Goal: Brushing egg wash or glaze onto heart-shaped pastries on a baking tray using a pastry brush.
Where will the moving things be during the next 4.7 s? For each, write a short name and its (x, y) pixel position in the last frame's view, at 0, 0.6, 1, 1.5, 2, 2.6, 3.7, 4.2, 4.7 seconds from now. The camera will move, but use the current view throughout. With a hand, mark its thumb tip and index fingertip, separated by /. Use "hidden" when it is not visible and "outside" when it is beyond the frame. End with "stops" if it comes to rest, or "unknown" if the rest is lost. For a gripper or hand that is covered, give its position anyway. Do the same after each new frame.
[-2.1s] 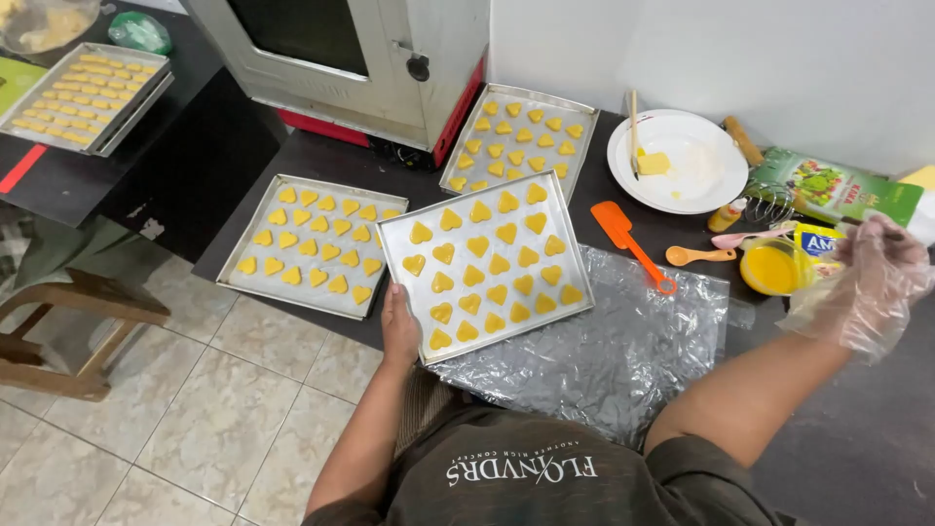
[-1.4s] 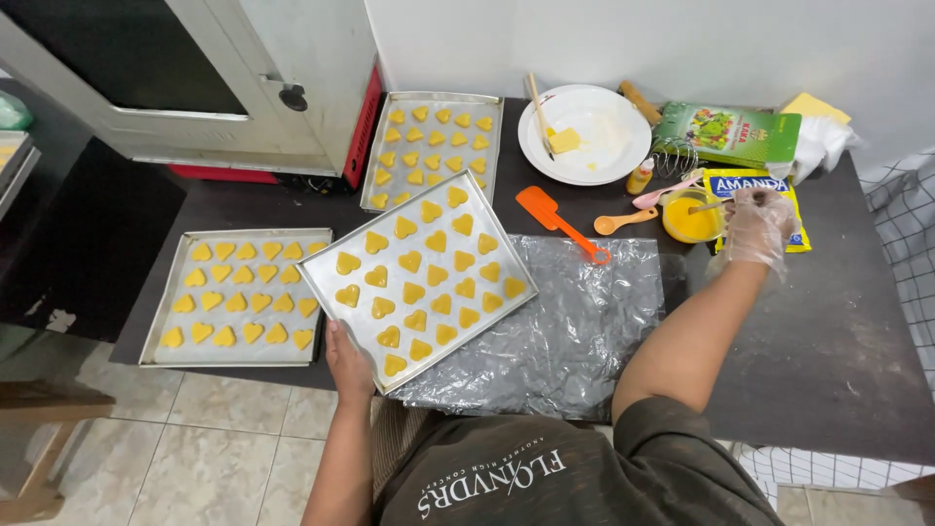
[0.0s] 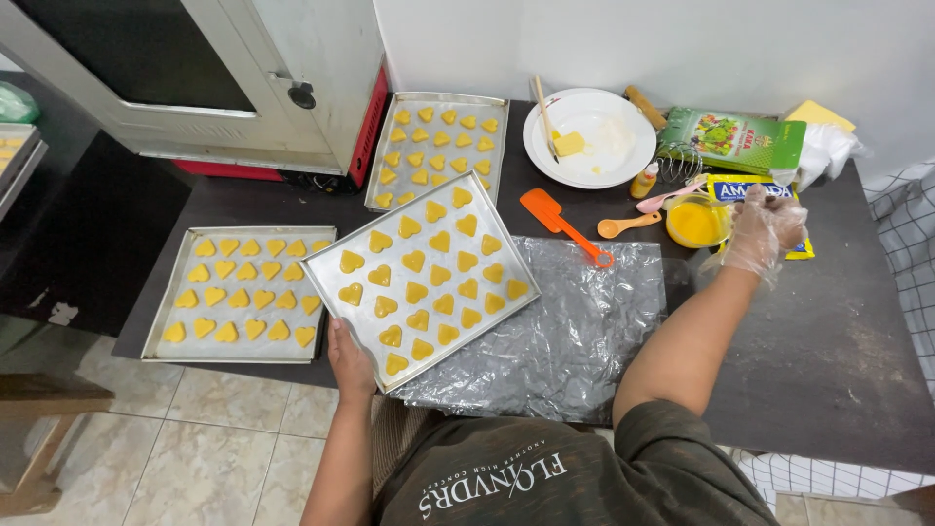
small pastry brush: (730, 202) (730, 185) (685, 140) (443, 253) (416, 297) (413, 300) (417, 294) (427, 291) (417, 288)
right hand: (762, 182)/(764, 200) (769, 179)/(762, 187) (729, 147)/(733, 154) (464, 243)/(464, 238) (428, 286)/(429, 283) (418, 294)/(420, 289) (420, 291)/(425, 289) (434, 287)/(435, 282) (427, 284)/(428, 281)

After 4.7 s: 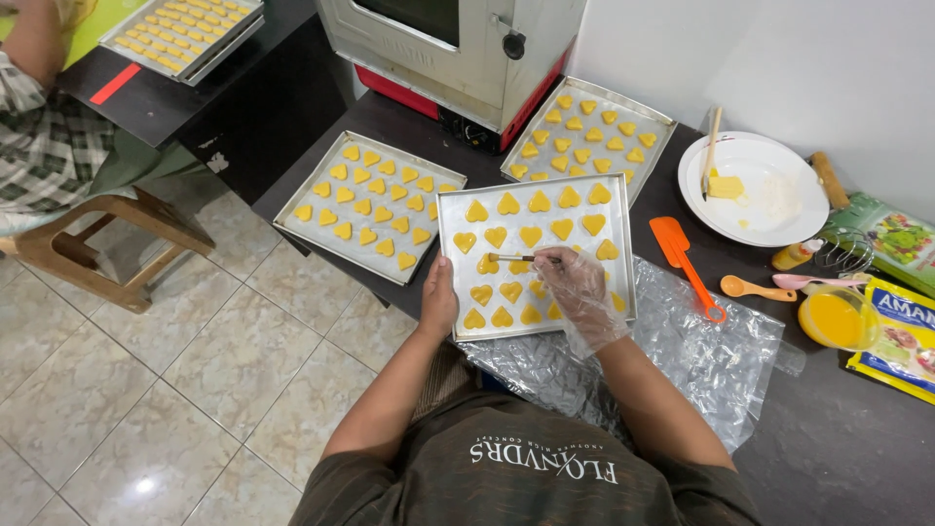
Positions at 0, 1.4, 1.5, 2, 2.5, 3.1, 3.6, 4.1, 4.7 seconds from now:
small pastry brush: (523, 257) (525, 253) (523, 257) (736, 204) (821, 263) (893, 312) (879, 316) (876, 313) (886, 305)
right hand: (534, 257)/(535, 255) (537, 257)/(537, 253) (537, 257)/(536, 254) (761, 220)/(765, 214) outside outside (908, 303)/(902, 314) (903, 302)/(897, 311) (930, 308)/(915, 310)

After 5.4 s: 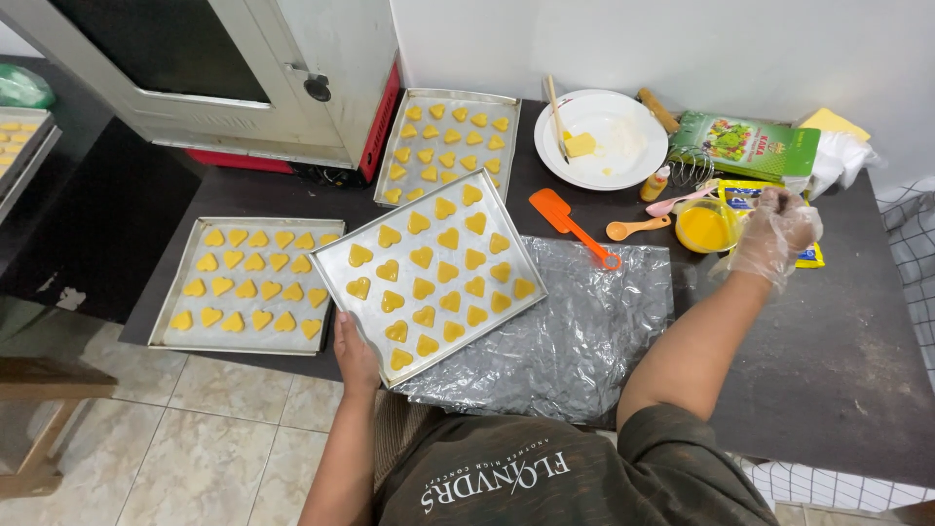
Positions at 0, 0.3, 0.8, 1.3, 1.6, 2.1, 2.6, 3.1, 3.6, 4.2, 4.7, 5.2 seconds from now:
small pastry brush: (745, 191) (747, 202) (736, 202) (716, 149) (555, 189) (452, 274) (446, 282) (442, 277) (446, 266) (448, 282) (453, 269) (450, 277)
right hand: (774, 187)/(764, 191) (770, 186)/(765, 201) (762, 183)/(757, 196) (754, 158)/(759, 165) (588, 180)/(594, 177) (470, 259)/(467, 257) (460, 267)/(458, 266) (456, 263)/(456, 262) (462, 254)/(462, 253) (461, 268)/(460, 266) stops

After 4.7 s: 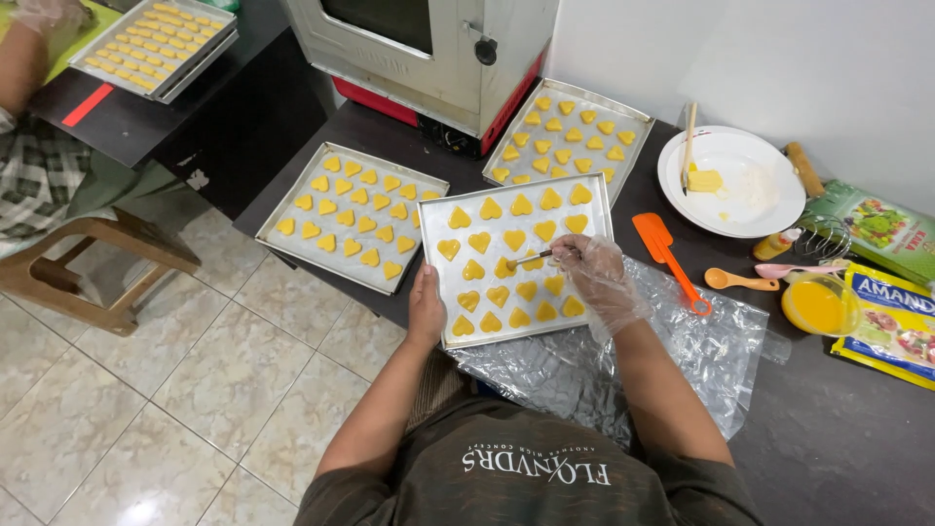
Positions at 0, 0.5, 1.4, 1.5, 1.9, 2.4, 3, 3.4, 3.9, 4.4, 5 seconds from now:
small pastry brush: (538, 256) (534, 262) (537, 252) (532, 254) (536, 251) (810, 204) (920, 253) (875, 305) (880, 305) (900, 300) (863, 311)
right hand: (553, 246)/(554, 248) (550, 250)/(550, 250) (557, 247)/(554, 244) (554, 249)/(550, 245) (551, 246)/(551, 246) (854, 221)/(849, 224) outside/(930, 288) (920, 305)/(902, 311) (929, 310)/(919, 315) outside (896, 305)/(887, 309)

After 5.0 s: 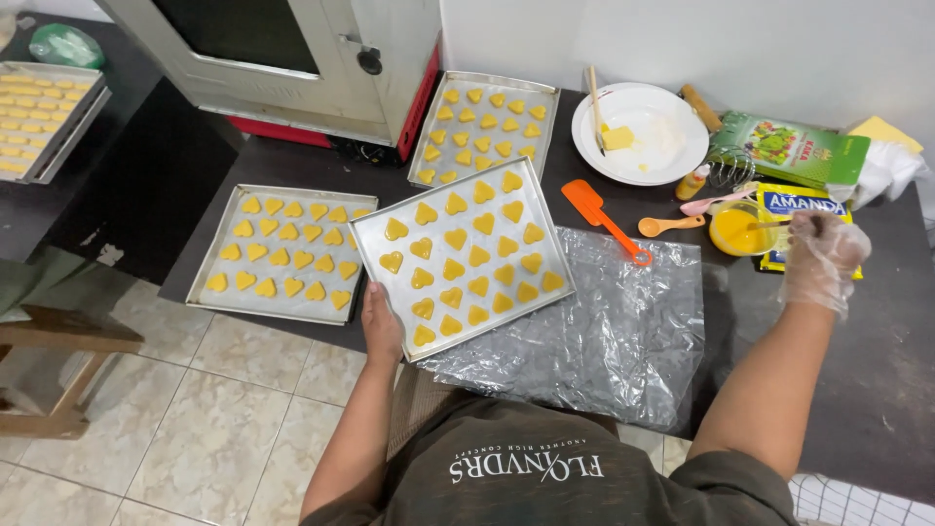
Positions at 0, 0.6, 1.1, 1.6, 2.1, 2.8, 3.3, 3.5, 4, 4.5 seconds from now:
small pastry brush: (779, 224) (772, 211) (527, 245) (506, 247) (512, 232) (524, 242) (540, 240) (536, 241) (547, 225) (543, 238)
right hand: (804, 211)/(798, 216) (821, 217)/(807, 221) (558, 230)/(548, 229) (524, 233)/(517, 235) (534, 218)/(525, 219) (543, 228)/(536, 230) (562, 225)/(554, 227) (555, 226)/(548, 228) (569, 215)/(560, 215) (564, 225)/(556, 227)

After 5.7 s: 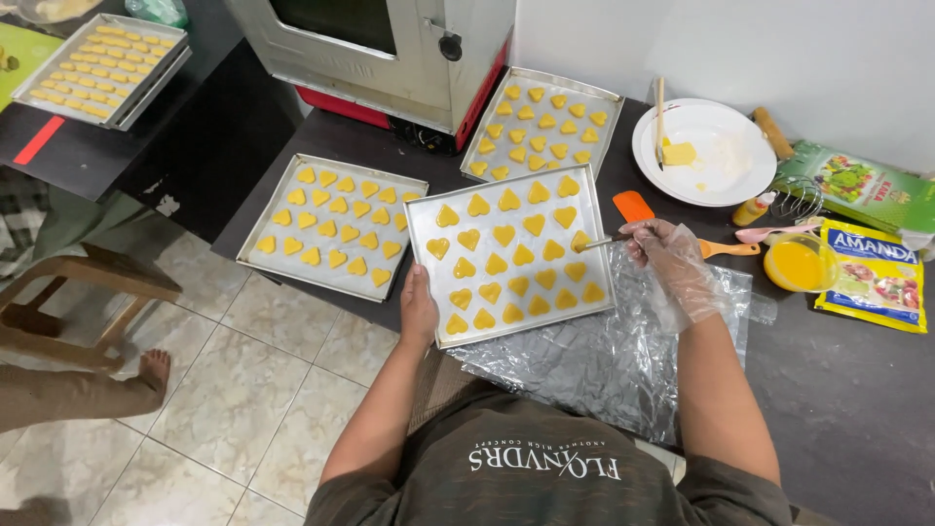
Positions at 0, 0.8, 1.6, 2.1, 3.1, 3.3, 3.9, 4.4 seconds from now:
small pastry brush: (608, 241) (610, 231) (609, 232) (596, 247) (490, 293) (489, 296) (491, 282) (490, 297)
right hand: (636, 228)/(625, 230) (642, 221)/(634, 222) (642, 224)/(632, 225) (626, 243)/(617, 242) (508, 280)/(505, 282) (506, 283)/(503, 283) (508, 277)/(504, 275) (507, 289)/(504, 288)

